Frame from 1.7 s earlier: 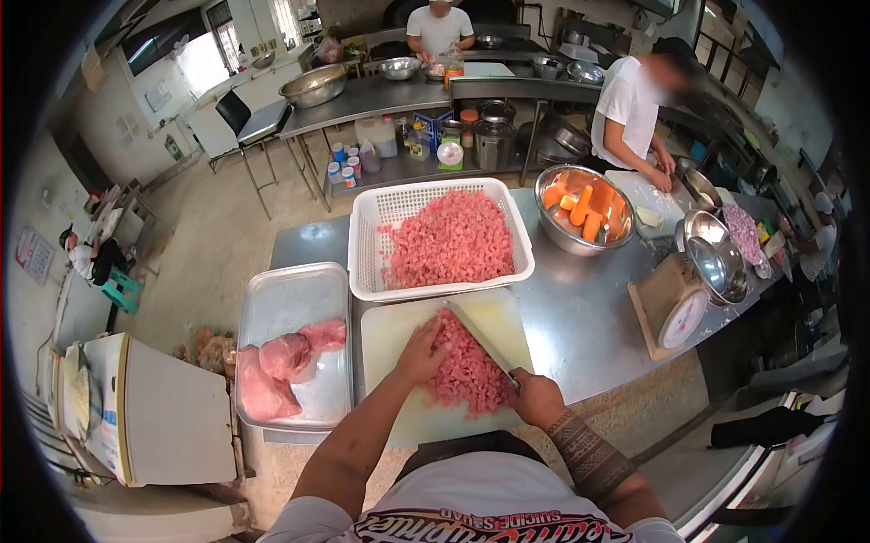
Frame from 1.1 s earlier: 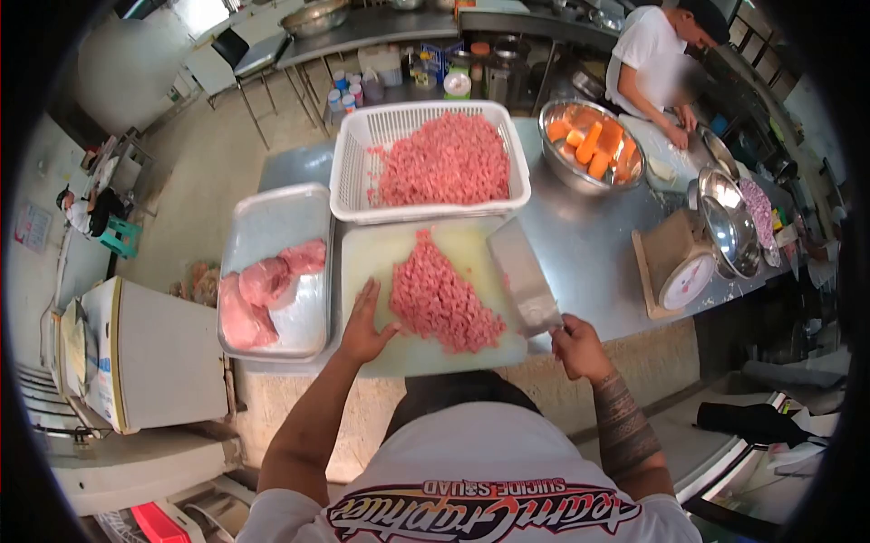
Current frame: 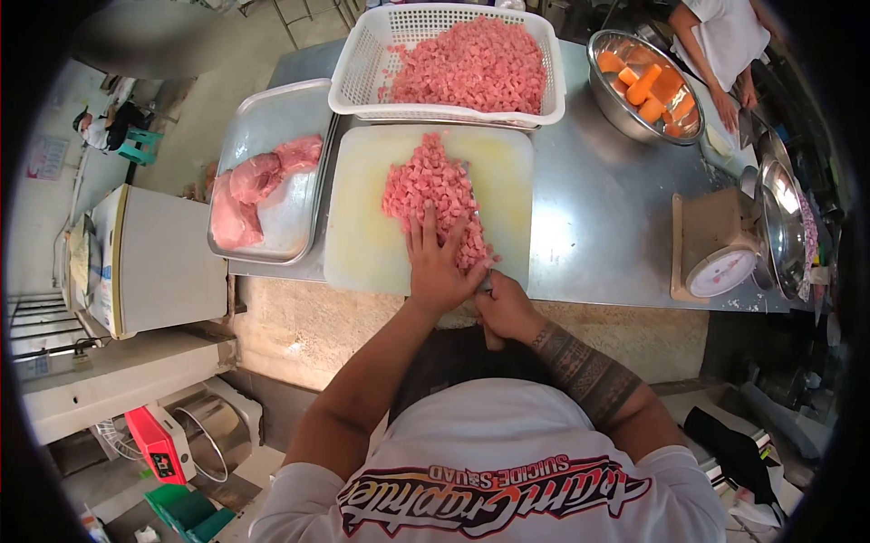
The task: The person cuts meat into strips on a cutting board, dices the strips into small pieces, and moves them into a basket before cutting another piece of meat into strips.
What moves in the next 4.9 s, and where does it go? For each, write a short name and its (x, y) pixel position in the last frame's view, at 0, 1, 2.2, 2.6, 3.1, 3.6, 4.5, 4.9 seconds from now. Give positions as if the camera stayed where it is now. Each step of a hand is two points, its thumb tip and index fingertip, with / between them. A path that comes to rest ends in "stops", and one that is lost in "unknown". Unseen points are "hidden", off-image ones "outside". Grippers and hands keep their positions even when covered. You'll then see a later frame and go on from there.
steel meat cleaver: (470, 231) (510, 172) (547, 239) (458, 230) (436, 209) (479, 147) (467, 199) (381, 202)
pile of diced meat: (435, 204) (422, 180) (425, 226) (431, 222) (430, 206) (481, 72) (475, 75) (475, 75)
left hand: (490, 261)/(466, 214) (492, 52)/(492, 23) (405, 265)/(410, 197) (441, 276)/(439, 215) (440, 256)/(435, 197) (494, 65)/(491, 31) (415, 221)/(430, 179) (398, 230)/(372, 180)
right hand: (472, 290)/(476, 290) (525, 243)/(520, 238) (547, 307)/(546, 300) (442, 299)/(445, 292) (419, 291)/(419, 285) (489, 213)/(485, 215) (477, 259)/(479, 255) (383, 273)/(392, 270)

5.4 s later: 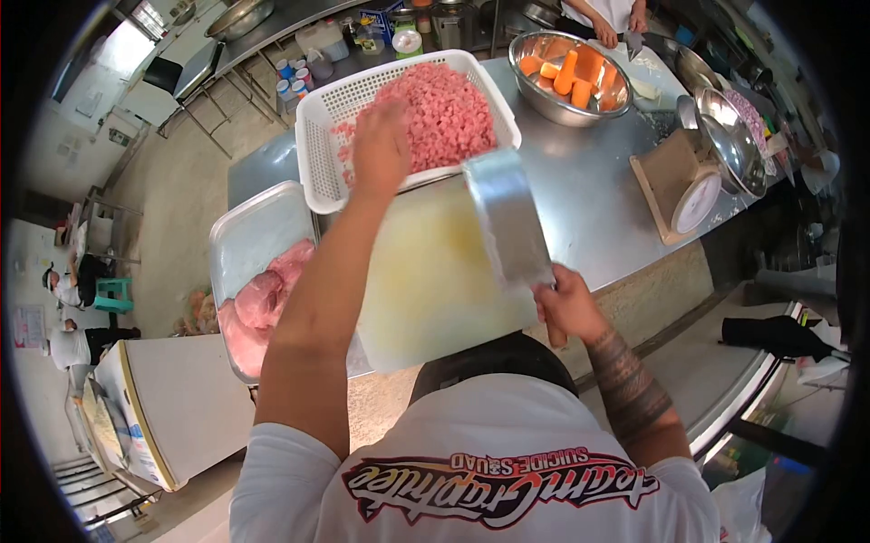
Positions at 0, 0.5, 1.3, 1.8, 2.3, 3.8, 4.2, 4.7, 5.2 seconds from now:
steel meat cleaver: (508, 221) (497, 225) (515, 221) (517, 243) (502, 241) (496, 246) (496, 242) (501, 261) (350, 320)
left hand: (406, 121)/(403, 106) (479, 202)/(459, 181) (391, 71)/(387, 77) (414, 71)/(406, 71) (417, 75)/(409, 73) (422, 78)/(425, 74) (368, 33)/(371, 30) (248, 279)/(245, 269) (218, 346)/(215, 343)
right hand: (535, 288)/(531, 282) (513, 275)/(516, 277) (561, 280)/(571, 279) (559, 293)/(567, 292) (550, 292)/(556, 288) (546, 292)/(552, 290) (545, 288)/(551, 287) (532, 315)/(537, 313) (407, 365)/(401, 345)

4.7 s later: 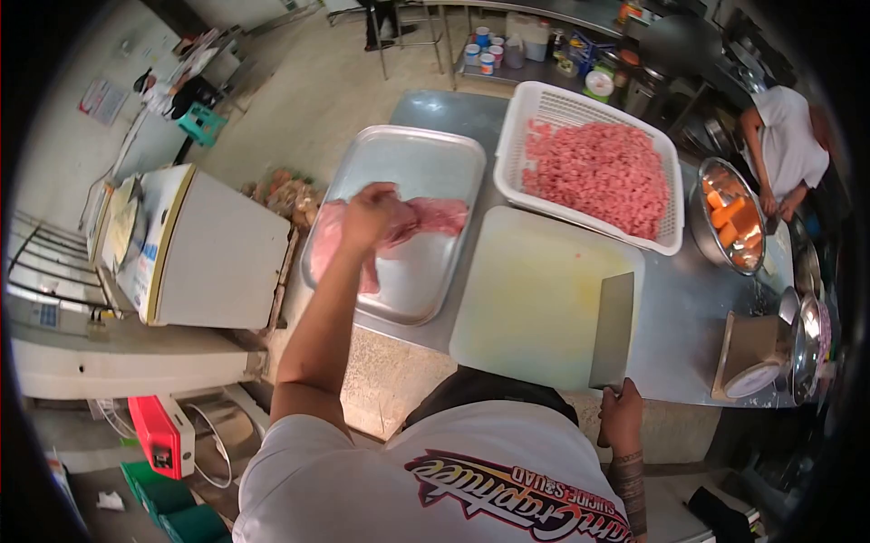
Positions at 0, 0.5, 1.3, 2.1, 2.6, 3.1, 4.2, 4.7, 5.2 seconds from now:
steel meat cleaver: (612, 333) (475, 302) (415, 285) (331, 230) (327, 215) (336, 220) (464, 324) (553, 378) (565, 343)
long piece of raw meat with a narrow end: (411, 220) (411, 220) (411, 220) (411, 220) (411, 220) (411, 220) (413, 209) (384, 235) (506, 320)
left hand: (394, 200)/(393, 189) (307, 236)/(302, 231) (321, 261)/(314, 255) (301, 233)/(301, 224) (331, 242)/(330, 242) (343, 246)/(341, 247) (391, 247)/(414, 196) (377, 245)/(404, 217) (450, 326)/(496, 277)
right hand: (607, 391)/(610, 391) (503, 373)/(508, 352) (438, 350)/(444, 335) (330, 280)/(336, 268) (329, 285)/(334, 278) (343, 294)/(349, 288) (436, 388)/(446, 385) (526, 439)/(534, 434) (545, 405)/(554, 403)

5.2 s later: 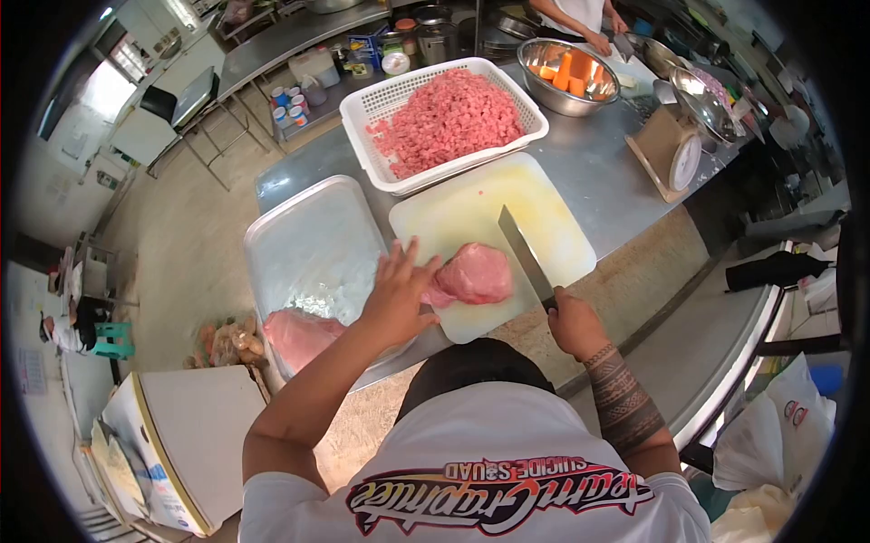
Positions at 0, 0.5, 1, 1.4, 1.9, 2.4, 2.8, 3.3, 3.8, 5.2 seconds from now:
steel meat cleaver: (526, 257) (534, 256) (547, 224) (540, 217) (546, 218) (506, 212) (520, 204) (542, 214) (514, 220) (517, 228)
long piece of raw meat with a narrow end: (469, 276) (490, 274) (501, 255) (512, 253) (511, 256) stops
left hand: (433, 318)/(434, 250) (473, 312)/(457, 267) (510, 295)/(480, 259) (510, 239)/(507, 219) (511, 239)/(507, 217) (510, 238)/(504, 219) (472, 185)/(466, 181) (487, 151)/(494, 172) (452, 166)/(458, 185) (453, 178)/(461, 196)
right hand: (555, 311)/(559, 304) (565, 321)/(569, 297) (603, 269)/(593, 247) (601, 254)/(589, 236) (624, 250)/(615, 237) (577, 242)/(563, 229) (589, 241)/(585, 232) (616, 252)/(609, 240) (572, 248)/(568, 240) (586, 262)/(582, 254)

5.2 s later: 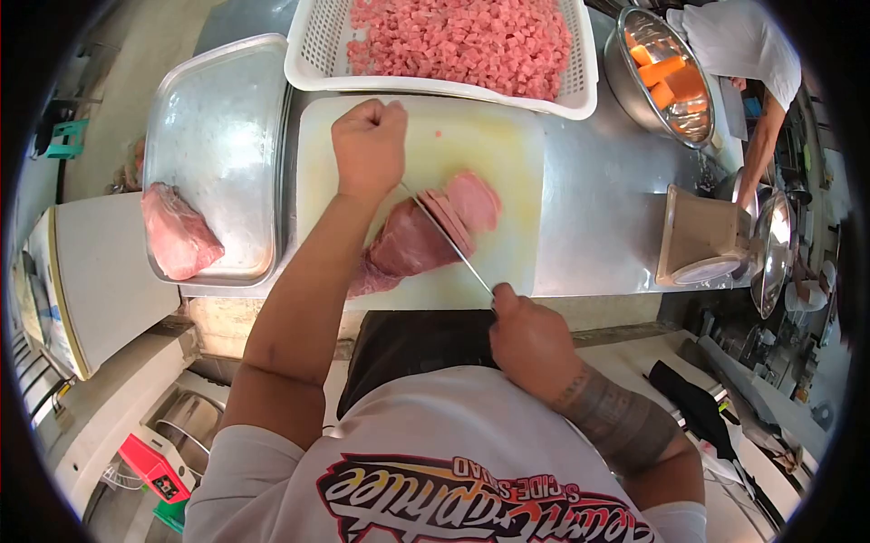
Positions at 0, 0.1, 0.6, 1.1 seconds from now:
steel meat cleaver: (439, 228) (430, 216) (452, 252) (429, 233)
left hand: (397, 104)/(389, 138) (389, 97)/(383, 130) (404, 106)/(392, 147) (375, 91)/(368, 128)
right hand: (502, 322)/(505, 311) (487, 294)/(490, 284) (514, 346)/(517, 328) (497, 315)/(499, 301)

